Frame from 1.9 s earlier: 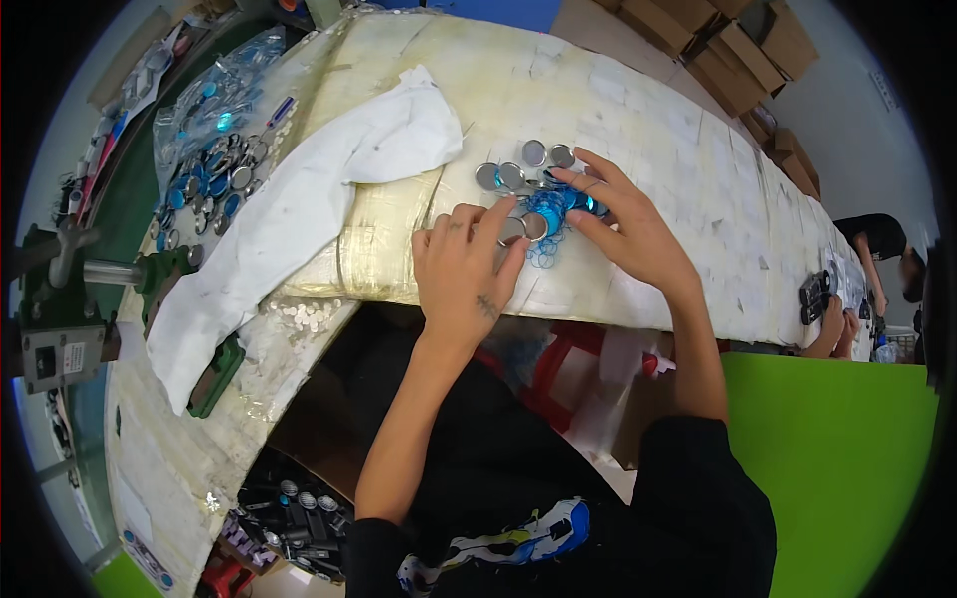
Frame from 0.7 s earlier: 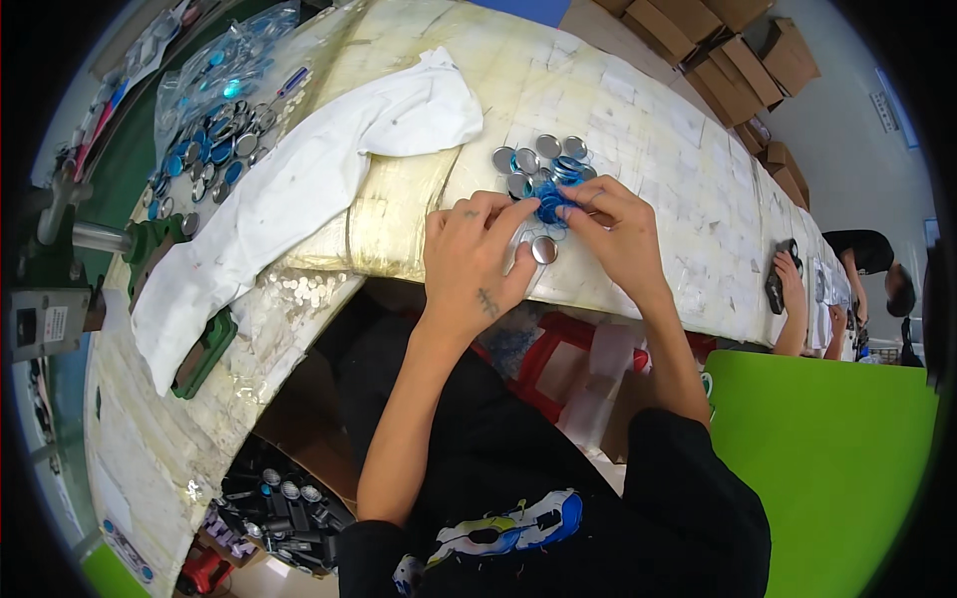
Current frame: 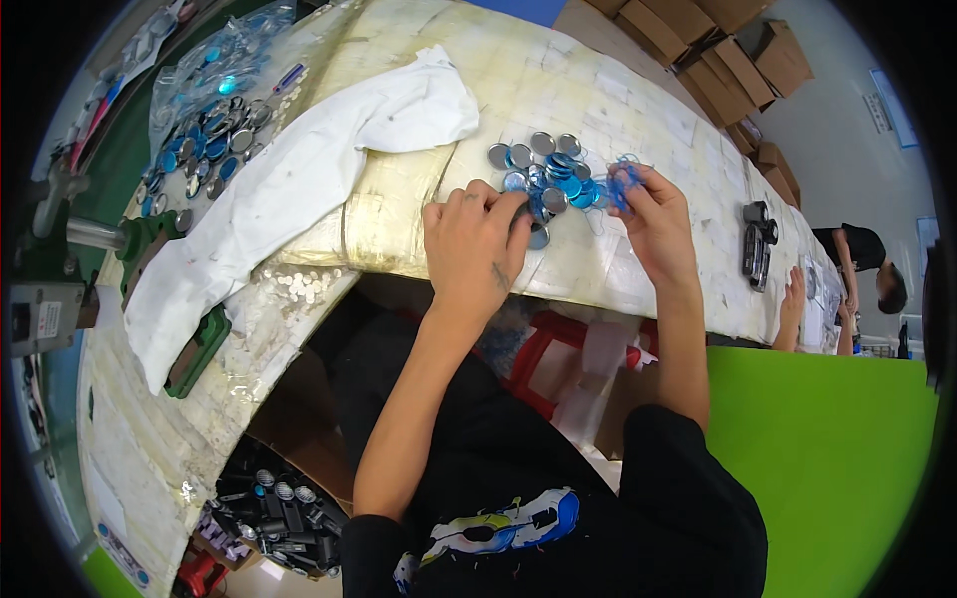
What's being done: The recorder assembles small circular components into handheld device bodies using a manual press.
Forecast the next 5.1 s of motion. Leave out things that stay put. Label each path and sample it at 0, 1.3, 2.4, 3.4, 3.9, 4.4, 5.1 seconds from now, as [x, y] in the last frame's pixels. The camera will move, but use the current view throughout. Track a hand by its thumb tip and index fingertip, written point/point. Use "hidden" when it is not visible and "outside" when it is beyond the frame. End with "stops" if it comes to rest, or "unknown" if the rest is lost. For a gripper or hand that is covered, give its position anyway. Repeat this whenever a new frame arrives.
tangle of blue film scraps: [624, 179] [517, 148] [516, 333] hidden hidden hidden hidden
bunch of silver and blue discs: [547, 175] [555, 180] [521, 177] [545, 178] stops
left hand: [525, 224]/[520, 201] [520, 171]/[512, 162] [525, 346]/[512, 331] [499, 182]/[505, 168] [527, 349]/[532, 324] [504, 140]/[502, 130] [534, 375]/[534, 345]
right hand: [620, 183]/[609, 169] [616, 233]/[616, 226] [551, 177]/[542, 164] [617, 243]/[613, 233] [582, 146]/[582, 136] [619, 254]/[616, 247] [597, 170]/[596, 167]

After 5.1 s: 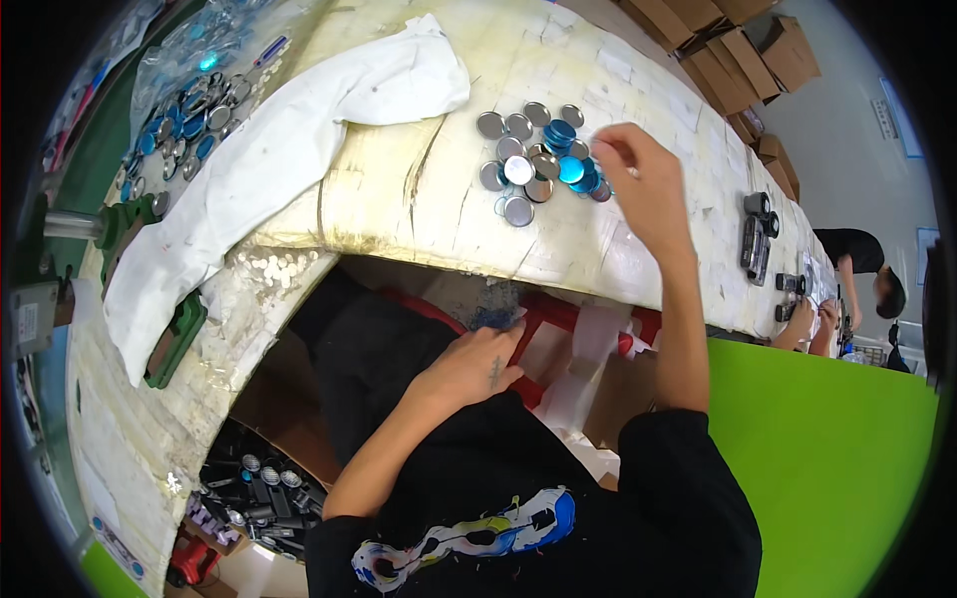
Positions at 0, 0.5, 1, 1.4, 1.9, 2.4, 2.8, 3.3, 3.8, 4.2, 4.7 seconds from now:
bunch of silver and blue discs: [538, 157] [538, 157] [538, 157] [550, 147] [546, 144] [553, 154] [559, 159] [557, 160] [559, 160] [562, 139] [533, 153]
left hand: [523, 362]/[525, 331] [498, 210]/[495, 194] [564, 321]/[576, 291] [586, 210]/[587, 194] [561, 196]/[564, 193] [514, 190]/[511, 180] [529, 141]/[545, 123] [519, 130]/[533, 118] [536, 119]/[544, 110] [576, 188]/[576, 177] [497, 200]/[493, 166]
right hand: [599, 152]/[598, 148] [615, 313]/[611, 303] [606, 181]/[609, 174] [631, 305]/[625, 293] [633, 175]/[639, 164] [620, 172]/[626, 171] [658, 274]/[658, 270] [605, 165]/[600, 154] [604, 140]/[606, 136] [587, 160]/[589, 150] [571, 151]/[578, 149]

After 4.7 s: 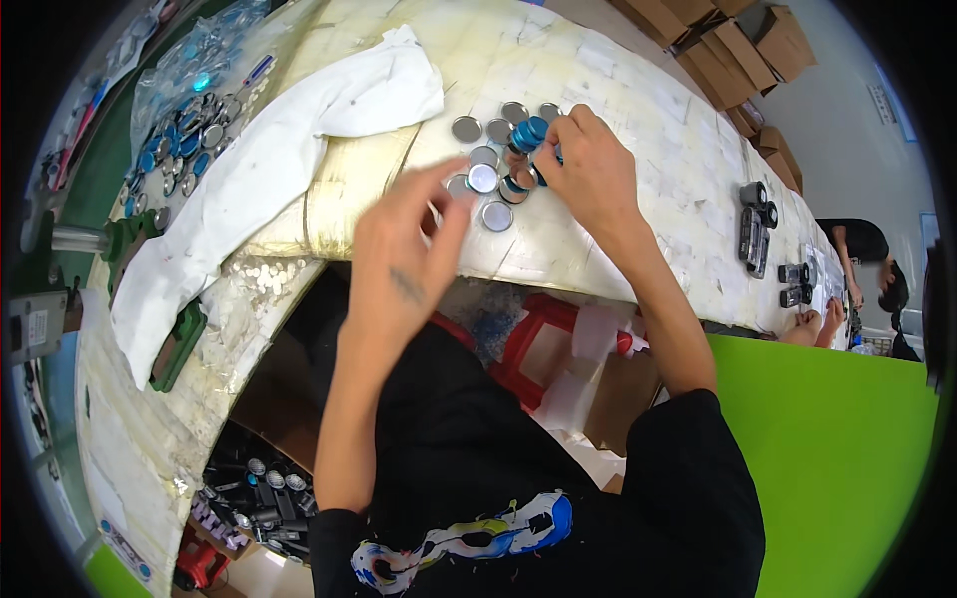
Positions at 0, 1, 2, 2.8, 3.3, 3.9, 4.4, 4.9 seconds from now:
bunch of silver and blue discs: [508, 152] [511, 157] [511, 157] [511, 157] [511, 157] [511, 157] [515, 150] [567, 147]
left hand: [468, 201]/[462, 168] [545, 330]/[540, 321] [514, 358]/[510, 346] stops
right hand: [548, 148]/[556, 145] [570, 204]/[568, 190] [584, 198]/[576, 182] [582, 187]/[577, 174] [582, 177]/[588, 171] [641, 193]/[647, 190] [500, 231]/[495, 180] [576, 195]/[617, 150]

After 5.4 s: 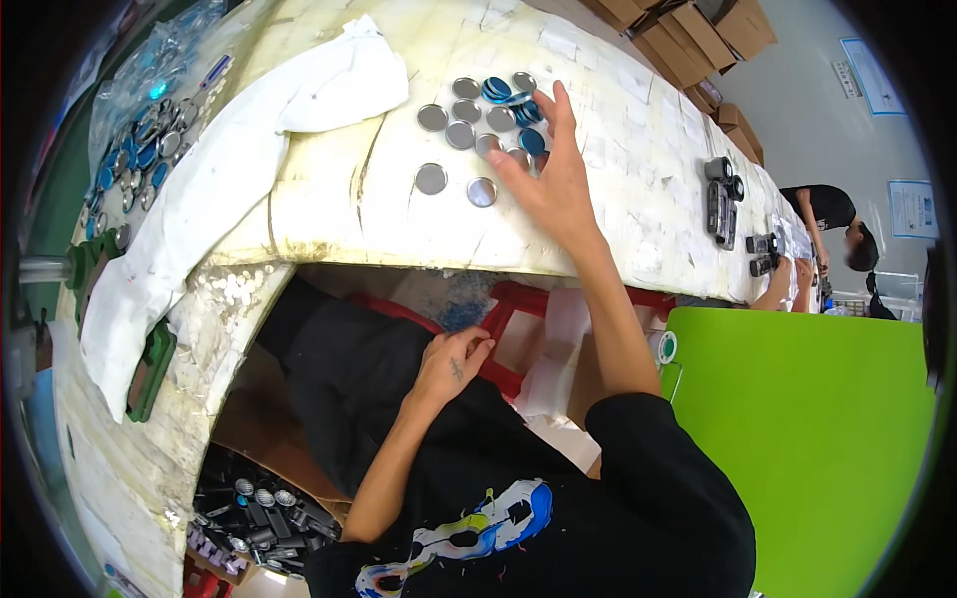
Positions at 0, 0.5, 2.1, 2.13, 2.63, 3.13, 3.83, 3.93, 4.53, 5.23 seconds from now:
bunch of silver and blue discs: [499, 123] [510, 120] [479, 101] [480, 98] [499, 32] [160, 93] hidden hidden hidden hidden
small handful of silver and blue discs: hidden hidden hidden hidden hidden [500, 105] [500, 105] [465, 118] [469, 121] [104, 136]
left hand: [488, 343]/[485, 336] [488, 342]/[485, 336] [477, 335]/[477, 330] [477, 334]/[477, 329] [488, 330]/[487, 324] [480, 325]/[479, 318] [479, 339]/[479, 334] [474, 335]/[474, 331] [468, 337]/[466, 331] [475, 328]/[474, 320]
right hand: [496, 156]/[557, 90] [566, 98]/[559, 92] [446, 108]/[456, 93] [447, 103]/[456, 88] outside/[467, 2] [127, 94]/[134, 93] [497, 110]/[499, 78] [456, 148]/[468, 93] [461, 125]/[476, 108] [106, 128]/[111, 114]

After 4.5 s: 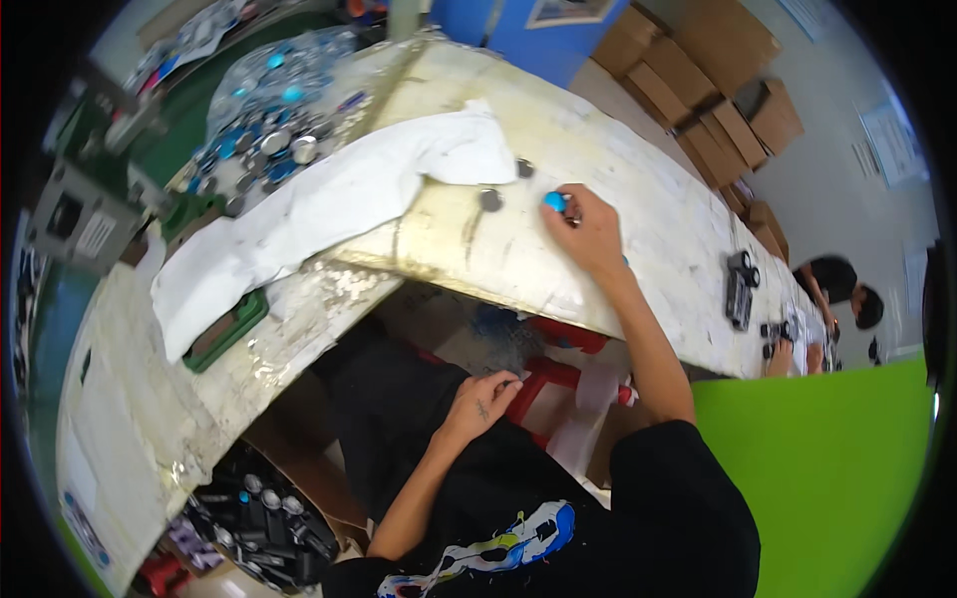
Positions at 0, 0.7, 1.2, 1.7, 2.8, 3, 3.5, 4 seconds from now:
small handful of silver and blue discs: [561, 205] [257, 103] hidden hidden hidden hidden hidden hidden
silver disc with blue face: hidden hidden hidden hidden [526, 194] [550, 201] [570, 203] [588, 191]
left hand: [517, 387]/[515, 382] [524, 380]/[523, 375] [531, 391]/[532, 384] [514, 386]/[516, 379] [492, 210]/[491, 176] [500, 210]/[494, 177] [505, 214]/[500, 185] [511, 212]/[504, 185]
right hand: [548, 206]/[561, 195] [251, 98]/[254, 88] [408, 10]/[382, 45] [351, 93]/[371, 56] [501, 200]/[517, 162] [529, 198]/[541, 180] [546, 193]/[560, 203] [560, 180]/[570, 191]

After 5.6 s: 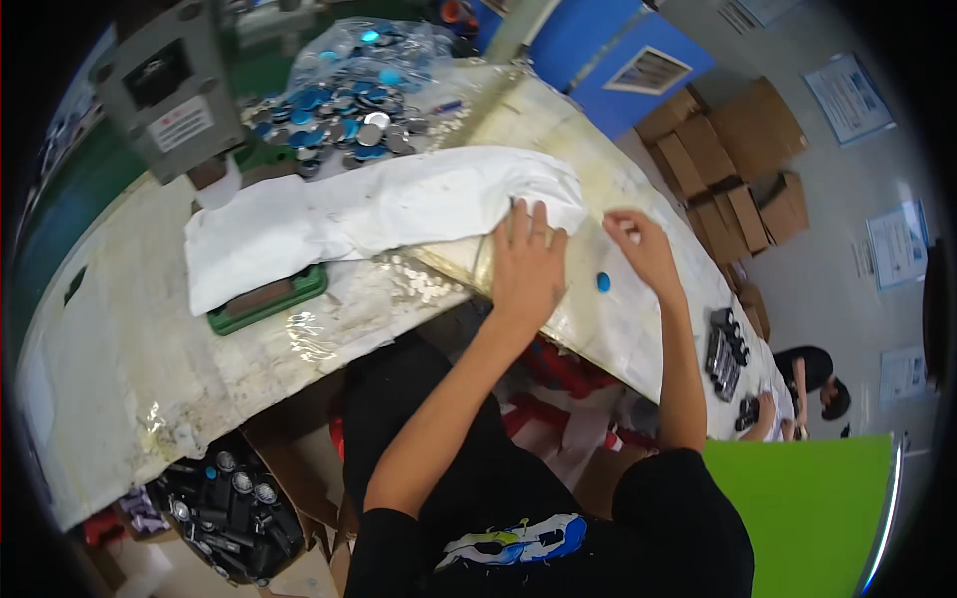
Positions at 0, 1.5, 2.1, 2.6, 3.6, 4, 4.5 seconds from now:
silver disc with blue face: [603, 281] [603, 281] [603, 281] [603, 281] [582, 204] [582, 238] [549, 269]
black round-headed device body: [718, 348] [723, 340] [705, 331] [643, 262] [518, 301] [497, 322] [497, 333]
group of black round-headed device bodies: [731, 359] [736, 356] [720, 346] [664, 258] [659, 248] stops
right hand: [604, 219]/[607, 210] [712, 344]/[727, 357] [724, 336]/[736, 357] [667, 248]/[693, 258] [591, 207]/[595, 200] [569, 237]/[575, 229] [550, 283]/[550, 263]

